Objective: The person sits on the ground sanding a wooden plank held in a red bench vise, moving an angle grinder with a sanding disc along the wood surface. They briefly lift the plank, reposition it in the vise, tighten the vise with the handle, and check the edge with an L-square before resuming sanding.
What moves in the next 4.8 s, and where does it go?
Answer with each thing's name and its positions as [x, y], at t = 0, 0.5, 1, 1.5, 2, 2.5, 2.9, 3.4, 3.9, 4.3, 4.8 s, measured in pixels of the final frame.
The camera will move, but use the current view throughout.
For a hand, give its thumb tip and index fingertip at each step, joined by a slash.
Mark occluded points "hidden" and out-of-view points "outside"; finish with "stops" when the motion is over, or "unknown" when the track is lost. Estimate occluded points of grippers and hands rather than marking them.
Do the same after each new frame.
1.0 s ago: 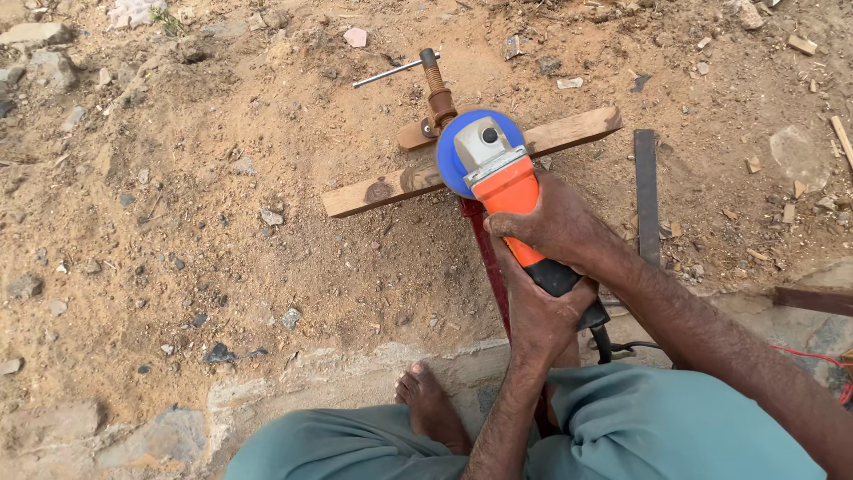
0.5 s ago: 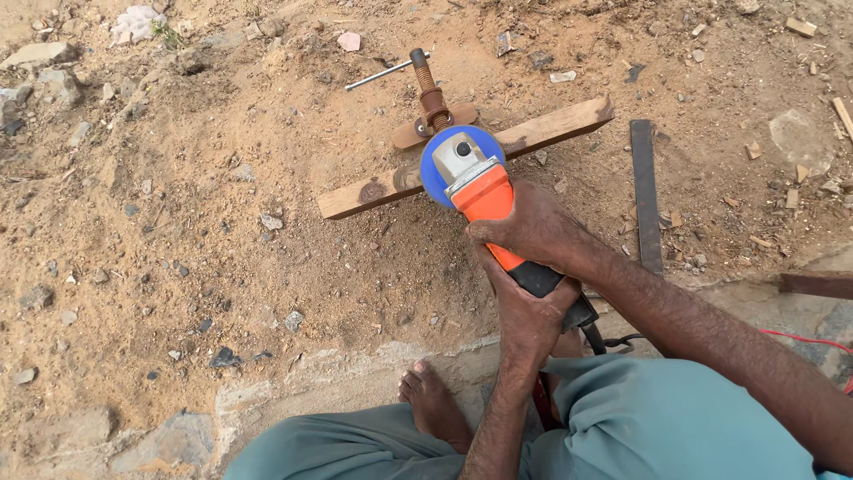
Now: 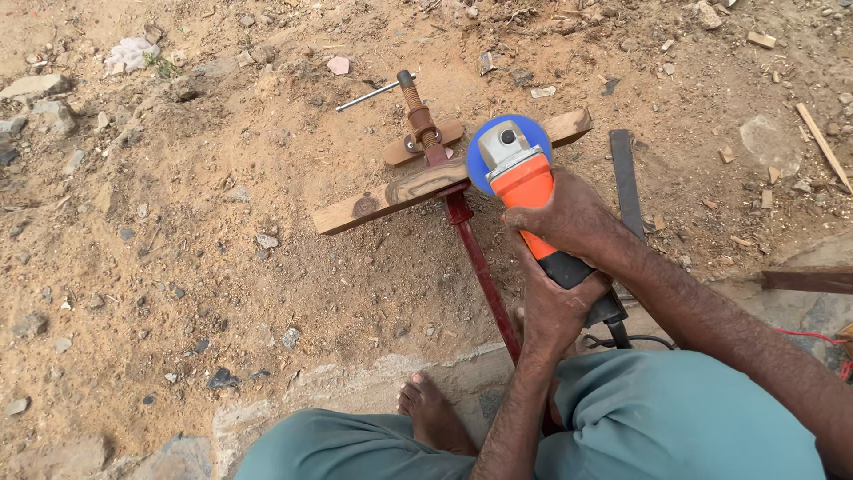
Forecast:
orange angle grinder with blue sanding disc: [528, 193] [462, 206] [491, 201] [536, 183] [514, 181] [557, 148] [618, 131] [533, 177] [595, 161] [581, 162] [547, 199]
left hand: [608, 273]/[514, 220] [549, 271]/[451, 239] [587, 272]/[484, 233] [634, 262]/[530, 221] [606, 252]/[503, 217] [652, 218]/[539, 185] [710, 218]/[588, 167] [632, 235]/[520, 209] [691, 232]/[575, 195] [672, 234]/[558, 198] [645, 268]/[549, 232]
right hand: [505, 225]/[524, 198] [450, 239]/[465, 215] [478, 235]/[505, 206] [522, 220]/[548, 192] [502, 213]/[518, 184] [546, 177]/[560, 157] [597, 162]/[614, 142] [524, 205]/[535, 181] [580, 189]/[590, 167] [565, 193]/[577, 173] [534, 229]/[554, 190]

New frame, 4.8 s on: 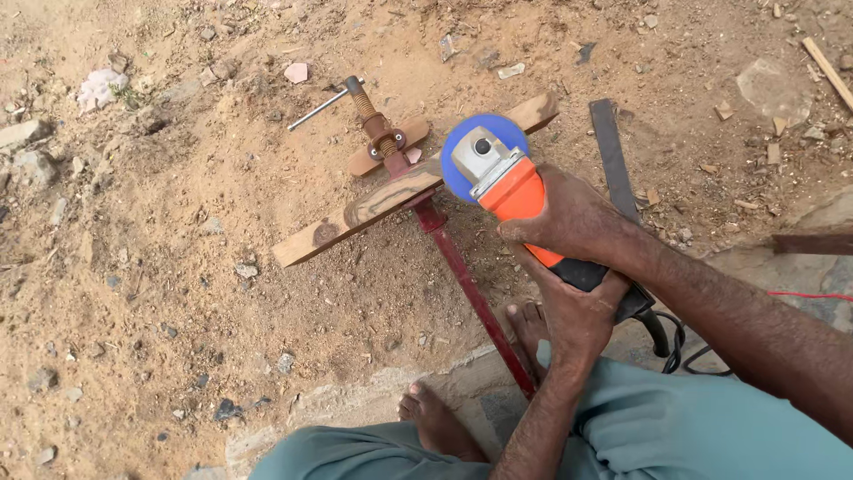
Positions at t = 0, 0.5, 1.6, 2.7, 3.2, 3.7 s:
orange angle grinder with blue sanding disc: [518, 197] [489, 203] [473, 197] [522, 159] [526, 169] [590, 137]
left hand: [629, 268]/[526, 231] [603, 270]/[496, 239] [585, 265]/[482, 229] [622, 231]/[501, 201] [626, 235]/[509, 209] [693, 220]/[562, 175]
right hand: [507, 233]/[528, 184] [481, 240]/[500, 193] [470, 233]/[491, 185] [507, 189]/[509, 164] [507, 201]/[519, 169] [573, 167]/[581, 143]

